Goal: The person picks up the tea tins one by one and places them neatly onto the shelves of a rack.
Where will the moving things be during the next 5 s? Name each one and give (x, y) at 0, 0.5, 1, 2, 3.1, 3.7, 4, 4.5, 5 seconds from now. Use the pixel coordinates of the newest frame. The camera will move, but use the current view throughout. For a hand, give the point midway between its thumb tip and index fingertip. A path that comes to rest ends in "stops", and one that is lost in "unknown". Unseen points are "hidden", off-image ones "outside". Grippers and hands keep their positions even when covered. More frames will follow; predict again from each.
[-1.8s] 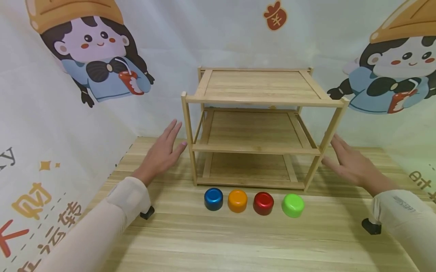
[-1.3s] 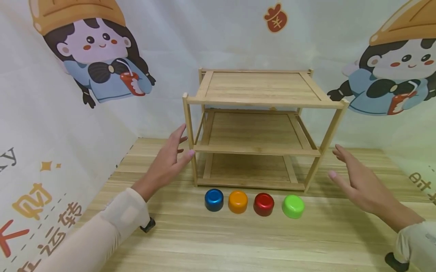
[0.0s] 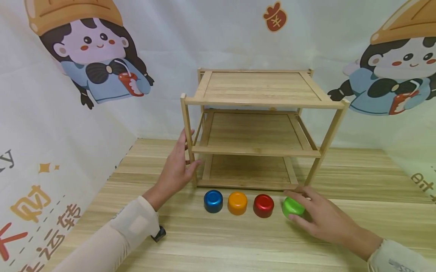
green tea tin: (293, 208) (292, 207) (292, 208) (296, 204) (305, 188) (313, 166) (319, 147) (322, 120) (321, 101)
right hand: (275, 199) (274, 202) (274, 202) (278, 198) (285, 183) (293, 161) (297, 144) (300, 118) (300, 100)

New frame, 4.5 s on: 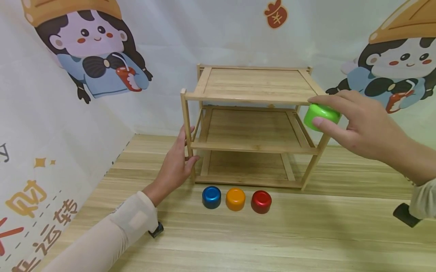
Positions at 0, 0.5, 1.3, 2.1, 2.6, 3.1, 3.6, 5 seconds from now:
green tea tin: (322, 117) (321, 99) (323, 84) (317, 83) (314, 86) stops
right hand: (300, 116) (300, 98) (302, 81) (296, 80) (294, 82) (293, 84) (294, 83) (312, 97)

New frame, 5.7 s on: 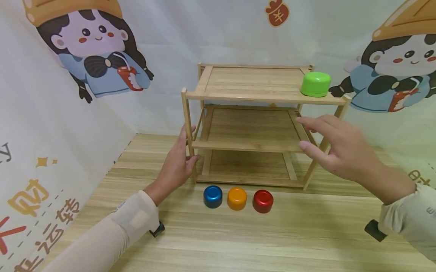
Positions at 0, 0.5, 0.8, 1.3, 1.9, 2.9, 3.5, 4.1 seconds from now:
right hand: (287, 134) (272, 152) (264, 164) (259, 176) (254, 184) (250, 190) (249, 191) (249, 194)

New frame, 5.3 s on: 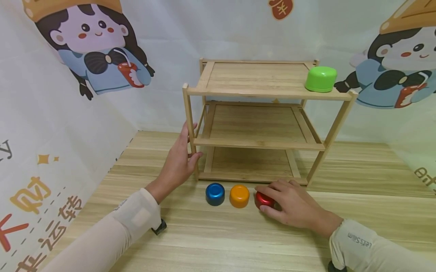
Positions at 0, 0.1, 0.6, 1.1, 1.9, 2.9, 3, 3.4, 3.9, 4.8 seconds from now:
red tea tin: (265, 199) (265, 199) (265, 200) (265, 201) (271, 200) (280, 186) (281, 184) (284, 175) (287, 159) (297, 127)
right hand: (250, 194) (250, 194) (250, 194) (251, 195) (256, 193) (263, 180) (264, 178) (266, 170) (270, 154) (280, 123)

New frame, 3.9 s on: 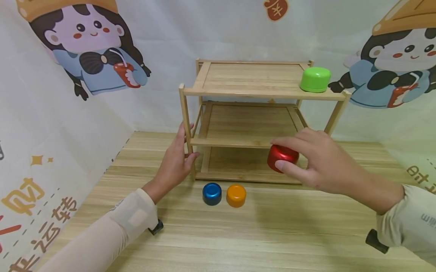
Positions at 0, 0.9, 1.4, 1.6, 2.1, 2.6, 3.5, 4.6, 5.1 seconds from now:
red tea tin: (282, 158) (292, 126) (298, 105) (298, 100) (294, 83) (292, 73) (290, 72) (287, 78) (287, 78)
right hand: (265, 154) (275, 123) (281, 102) (281, 97) (278, 81) (275, 71) (273, 70) (271, 75) (271, 75)

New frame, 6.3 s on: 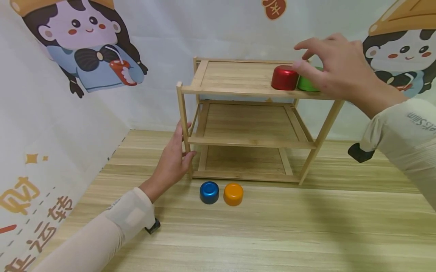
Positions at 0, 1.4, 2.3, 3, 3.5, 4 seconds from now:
right hand: (286, 60) (285, 107) (250, 145) (236, 164) (228, 175) (225, 178)

